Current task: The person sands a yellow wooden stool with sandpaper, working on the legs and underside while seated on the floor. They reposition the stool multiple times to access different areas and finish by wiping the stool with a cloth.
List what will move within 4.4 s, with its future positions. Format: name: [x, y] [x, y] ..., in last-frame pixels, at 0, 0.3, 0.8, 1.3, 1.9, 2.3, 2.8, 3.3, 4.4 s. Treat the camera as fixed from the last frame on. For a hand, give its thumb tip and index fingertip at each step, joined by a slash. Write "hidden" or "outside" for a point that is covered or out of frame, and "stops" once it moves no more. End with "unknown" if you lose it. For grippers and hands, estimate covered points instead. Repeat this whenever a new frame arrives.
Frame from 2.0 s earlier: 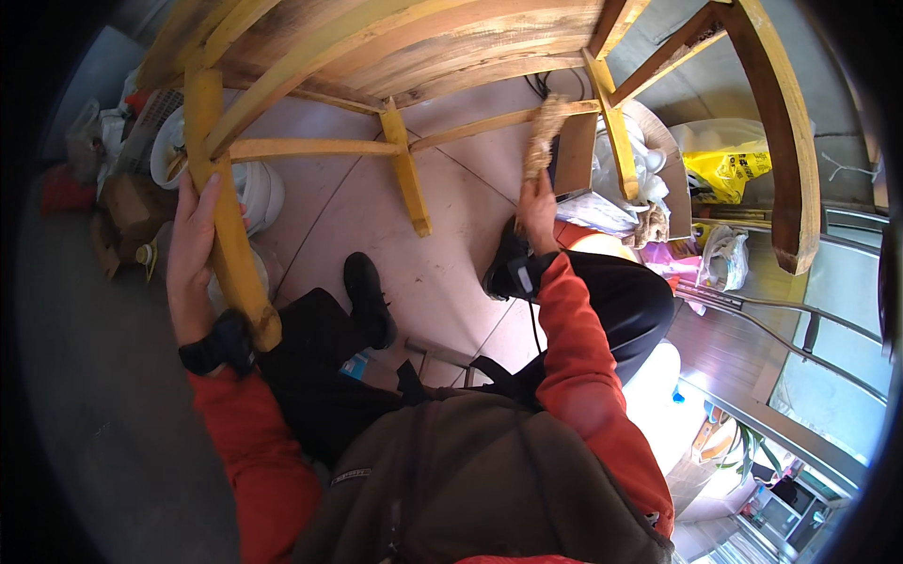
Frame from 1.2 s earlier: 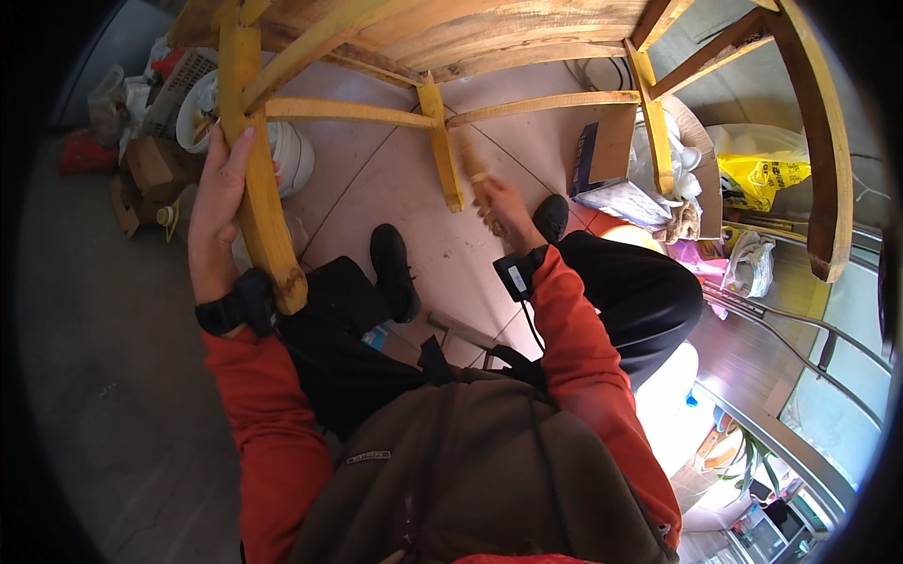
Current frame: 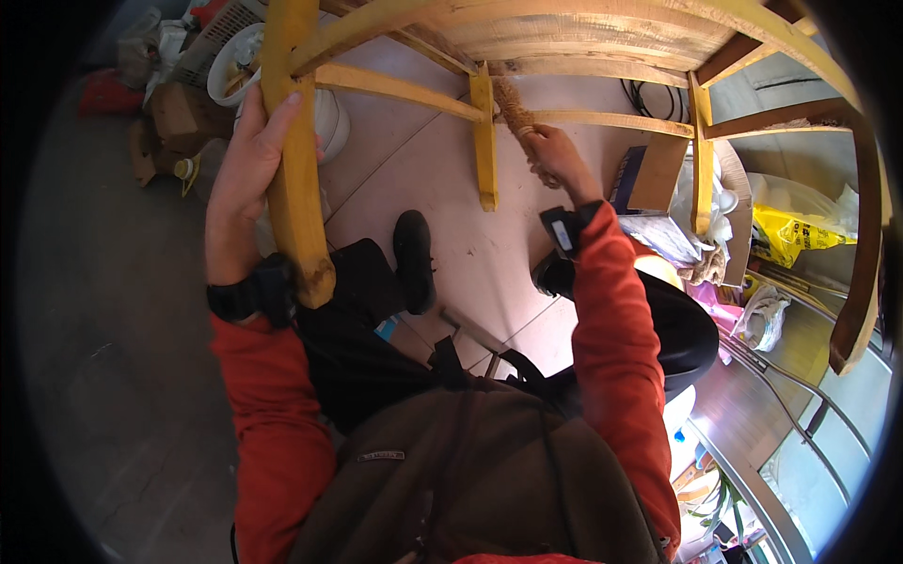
straw hand brush: [521, 124] [510, 121] [475, 213] [520, 233] [526, 218] stops
left hand: [300, 90]/[298, 83] [302, 93]/[299, 84] [301, 91]/[301, 85] [306, 93]/[305, 84] [323, 95]/[312, 77] [319, 106]/[309, 82] [280, 86]/[275, 76] [273, 46]/[266, 39] [208, 159]/[165, 152]
right hand: [522, 136]/[520, 137] [521, 126]/[512, 123] [492, 226]/[494, 217] [529, 241]/[535, 243] [608, 222]/[621, 198] [709, 319]/[716, 311] [581, 386]/[579, 372] [587, 380]/[565, 362] [621, 382]/[614, 357]

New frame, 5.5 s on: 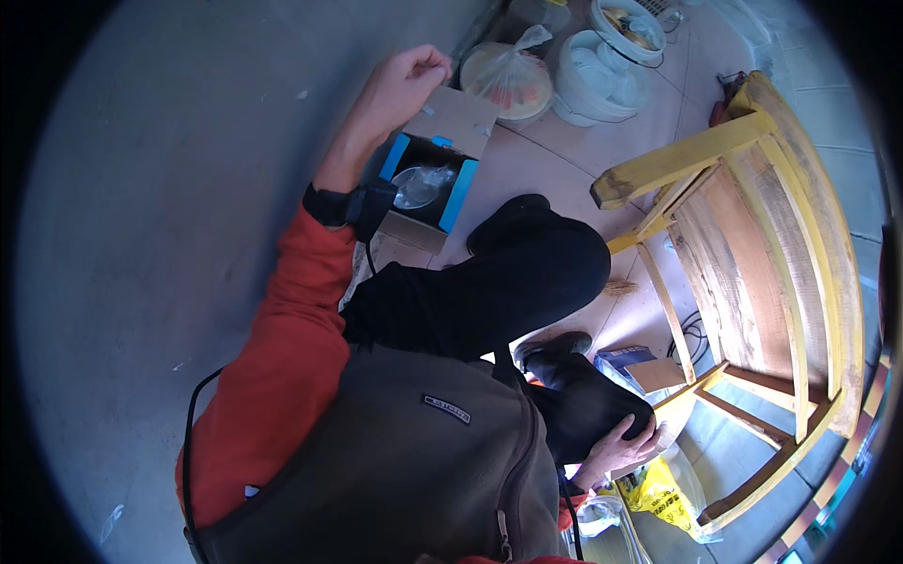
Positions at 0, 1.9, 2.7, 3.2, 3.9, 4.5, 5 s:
clear plastic bag: [334, 503] [334, 503] [334, 503] [334, 503] [314, 458] [325, 460] [412, 555]
left hand: [444, 67]/[449, 69] [757, 369]/[777, 336] [676, 490]/[721, 465] [739, 484]/[782, 445] [746, 233]/[764, 253] [720, 214]/[737, 224] [596, 445]/[610, 457]
right hand: [635, 415]/[656, 417] [593, 416]/[616, 427] [681, 450]/[717, 398] [584, 453]/[605, 469] [302, 443]/[282, 461] [307, 450]/[305, 454] [387, 538]/[381, 547]

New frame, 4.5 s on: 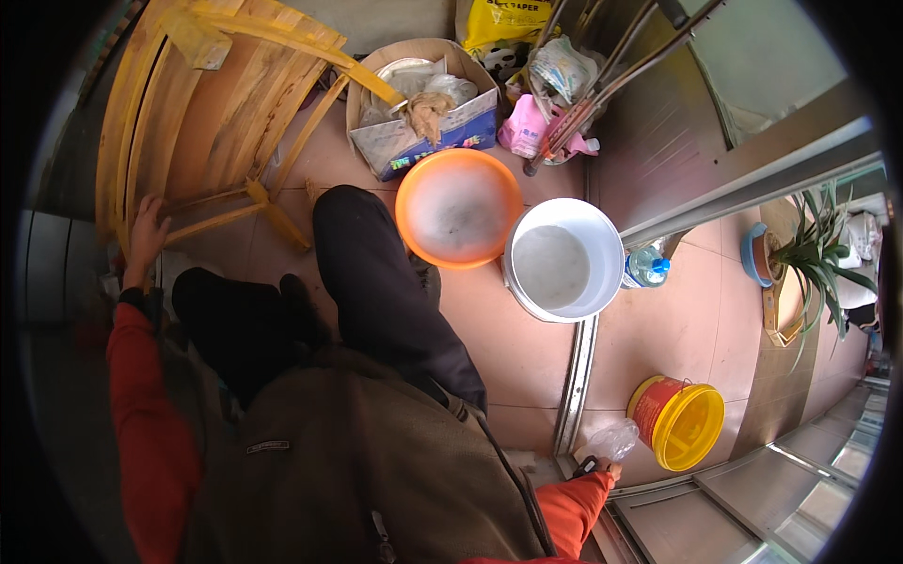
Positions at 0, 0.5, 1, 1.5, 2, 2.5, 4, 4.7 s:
clear plastic bag: [610, 441] [666, 366] [183, 222] [185, 225] [128, 288] [161, 288] [114, 306] [112, 286]
jar with a yellow lid: hidden [653, 380] [248, 220] [211, 217] [200, 266] [182, 258] [144, 269] [145, 253]
left hand: [162, 219]/[160, 202] [316, 209]/[323, 180] [327, 238]/[329, 188] [264, 247]/[263, 216] [251, 293]/[249, 236] [229, 283]/[215, 237] [191, 284]/[178, 245] [179, 270]/[166, 241]
right hand: [601, 461]/[612, 461] [649, 399]/[680, 397] [307, 254]/[308, 169] [321, 233]/[336, 229] [184, 235]/[194, 219] [275, 186]/[285, 185] unknown

